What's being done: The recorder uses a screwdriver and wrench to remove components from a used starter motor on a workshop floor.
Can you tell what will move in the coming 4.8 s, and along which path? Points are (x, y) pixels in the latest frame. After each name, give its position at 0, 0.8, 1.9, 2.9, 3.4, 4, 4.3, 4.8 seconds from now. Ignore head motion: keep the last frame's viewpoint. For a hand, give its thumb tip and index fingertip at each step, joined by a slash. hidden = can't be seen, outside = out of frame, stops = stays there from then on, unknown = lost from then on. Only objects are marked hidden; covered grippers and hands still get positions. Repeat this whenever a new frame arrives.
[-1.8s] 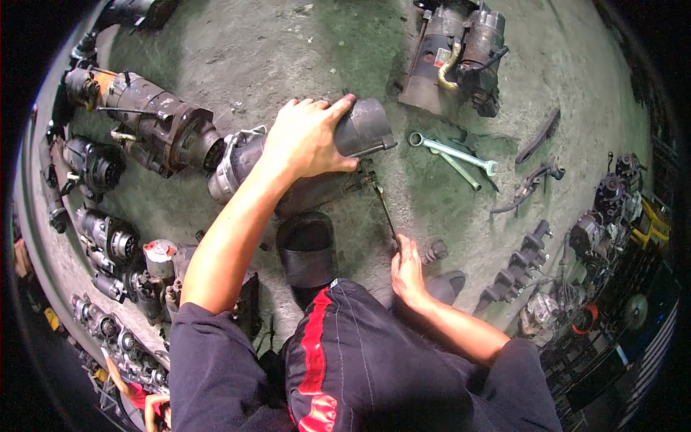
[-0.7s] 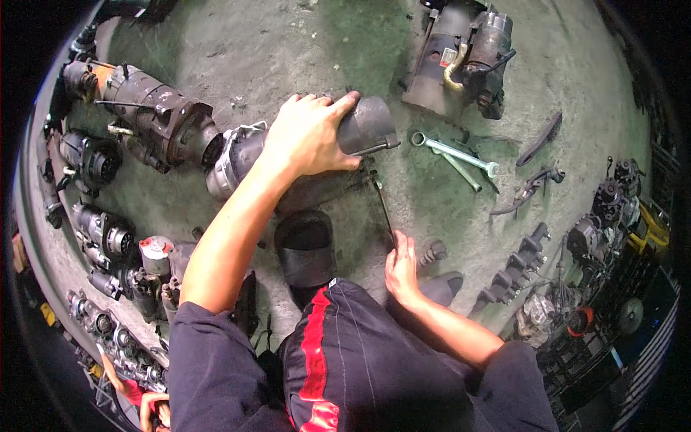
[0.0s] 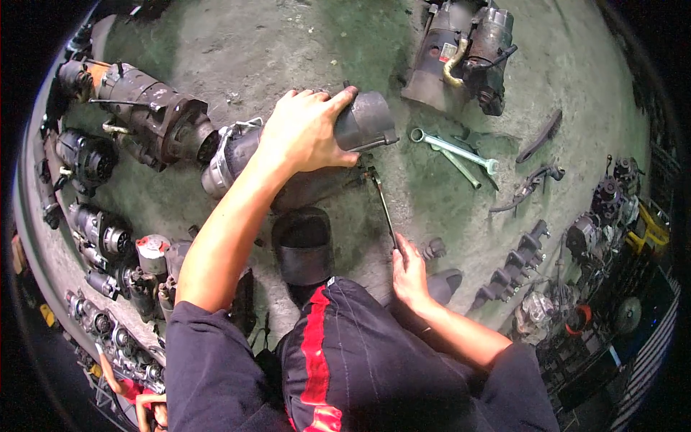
long steel wrench: (387, 213) (399, 218) (415, 144) (380, 214) (401, 208) (437, 172) (403, 219) (371, 216)
right hand: (394, 251)/(395, 233) (415, 265)/(417, 230) (425, 119)/(433, 107) (386, 246)/(388, 239) (410, 249)/(410, 217) (470, 198)/(472, 182) (414, 251)/(418, 244) (382, 248)/(381, 242)

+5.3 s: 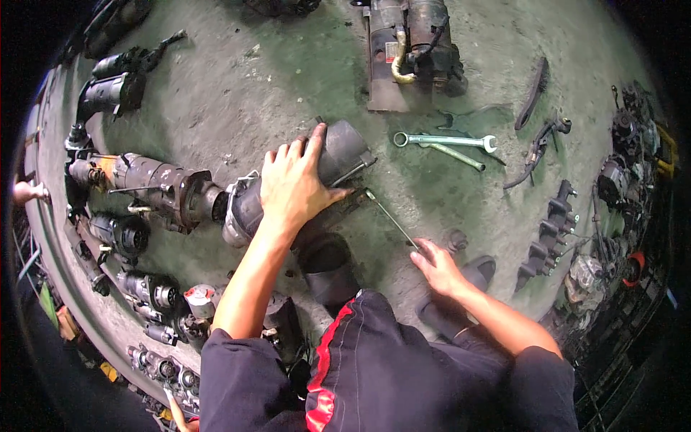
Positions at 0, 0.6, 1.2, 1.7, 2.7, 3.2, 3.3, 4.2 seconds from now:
long steel wrench: (393, 221) (378, 201) (313, 93) (417, 155) (392, 222) (390, 224) (389, 223) (397, 230)
right hand: (412, 255)/(414, 238) (401, 204)/(401, 196) (288, 93)/(310, 80) (442, 154)/(450, 136) (413, 247)/(409, 245) (410, 247)/(406, 246) (410, 246)/(405, 245) (417, 266)/(416, 250)

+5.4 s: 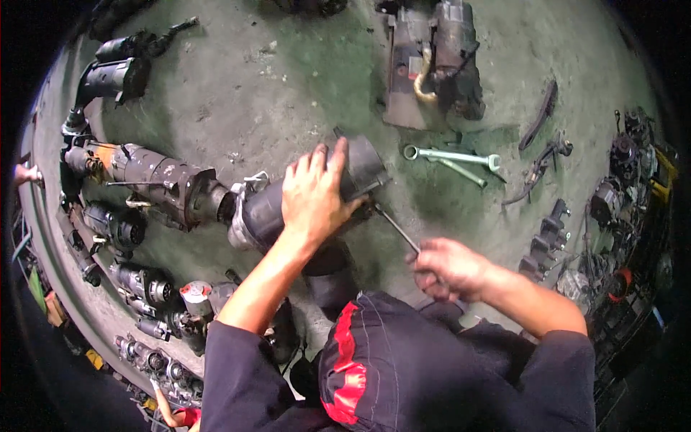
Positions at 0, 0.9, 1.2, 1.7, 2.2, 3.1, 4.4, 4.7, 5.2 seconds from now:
long steel wrench: (402, 232) (409, 242) (400, 231) (400, 233) (387, 234) (440, 230) (387, 231) (387, 229) (390, 226)
left hand: (359, 202)/(343, 142) (365, 199)/(351, 140) (366, 197)/(352, 137) (365, 195)/(350, 135) (360, 195)/(346, 135) (353, 189)/(336, 130) (355, 191)/(338, 126) (354, 191)/(339, 125) (357, 206)/(349, 129)
right hand: (415, 265)/(408, 264) (417, 284)/(420, 266) (407, 271)/(417, 248) (413, 268)/(418, 249) (401, 278)/(395, 260) (445, 241)/(451, 217) (398, 256)/(397, 251) stops

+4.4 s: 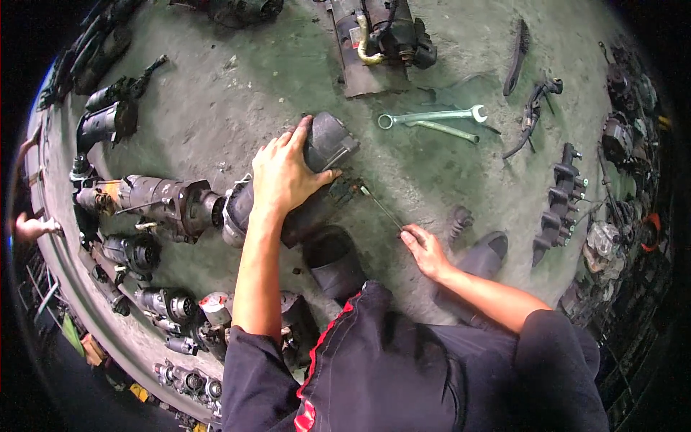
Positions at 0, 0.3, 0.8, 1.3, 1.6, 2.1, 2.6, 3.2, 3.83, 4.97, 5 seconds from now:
long steel wrench: (385, 212) (386, 210) (389, 206) (388, 211) (393, 212) (399, 211) (401, 203) (402, 209) (395, 212) (374, 208) (372, 210)
left hand: (333, 175)/(302, 119) (334, 175)/(303, 118) (341, 190)/(310, 117) (347, 205)/(324, 129) (341, 181)/(329, 112) (349, 181)/(340, 116) (349, 175)/(342, 113) (346, 176)/(337, 115) stops
right hand: (401, 235)/(401, 231) (402, 234)/(402, 231) (403, 231)/(404, 230) (401, 238)/(402, 245) (411, 241)/(412, 229) (409, 240)/(412, 235) (412, 229)/(415, 219) (408, 226)/(412, 227) (410, 240)/(405, 218) (405, 234)/(397, 220) (402, 224)/(394, 211)

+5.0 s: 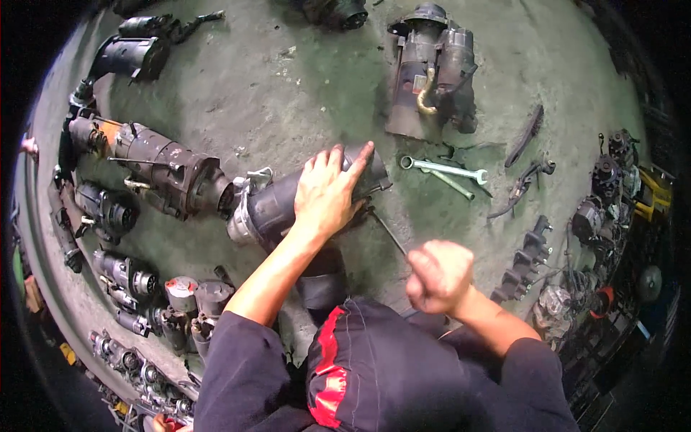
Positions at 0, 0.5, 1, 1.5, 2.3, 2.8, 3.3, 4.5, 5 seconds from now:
long steel wrench: (393, 238) (385, 158) (397, 245) (382, 258) (367, 248) (371, 253) (376, 246) (384, 259) (368, 243)
dark grey starter motor with silver nose: (308, 201) (307, 198) (308, 200) (321, 191) (318, 191) (318, 192) (322, 194) (321, 194) (318, 188)
left hand: (360, 201)/(369, 142) (356, 202)/(357, 149) (354, 200)/(369, 141) (346, 197)/(360, 132) (340, 194)/(357, 133) (344, 195)/(359, 134) (348, 197)/(364, 137) (346, 216)/(369, 148) (341, 199)/(358, 131)
right hand: (414, 255)/(413, 243) (369, 161)/(378, 152) (401, 260)/(402, 250) (403, 283)/(398, 268) (383, 273)/(378, 260) (389, 284)/(384, 270) (393, 276)/(389, 258) (402, 283)/(396, 269) (386, 269)/(381, 256)

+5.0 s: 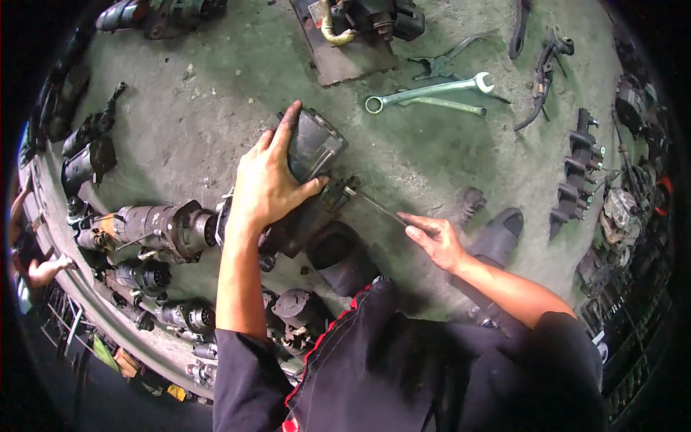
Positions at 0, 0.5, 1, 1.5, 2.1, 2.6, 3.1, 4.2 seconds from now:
long steel wrench: (380, 207) (378, 207) (376, 205) (383, 216) (378, 206) (395, 192) (394, 195) (406, 220)
left hand: (316, 182)/(295, 103) (316, 181)/(296, 97) (337, 213)/(313, 138) (353, 205)/(328, 153) (357, 209)/(331, 157) (340, 173)/(294, 108) (337, 171)/(295, 108) (339, 186)/(337, 142)
right hand: (408, 231)/(400, 217) (401, 227)/(395, 212) (399, 228)/(396, 217) (401, 235)/(401, 239) (398, 230)/(400, 237) (413, 216)/(413, 211) (411, 219)/(411, 217) (433, 253)/(422, 219)

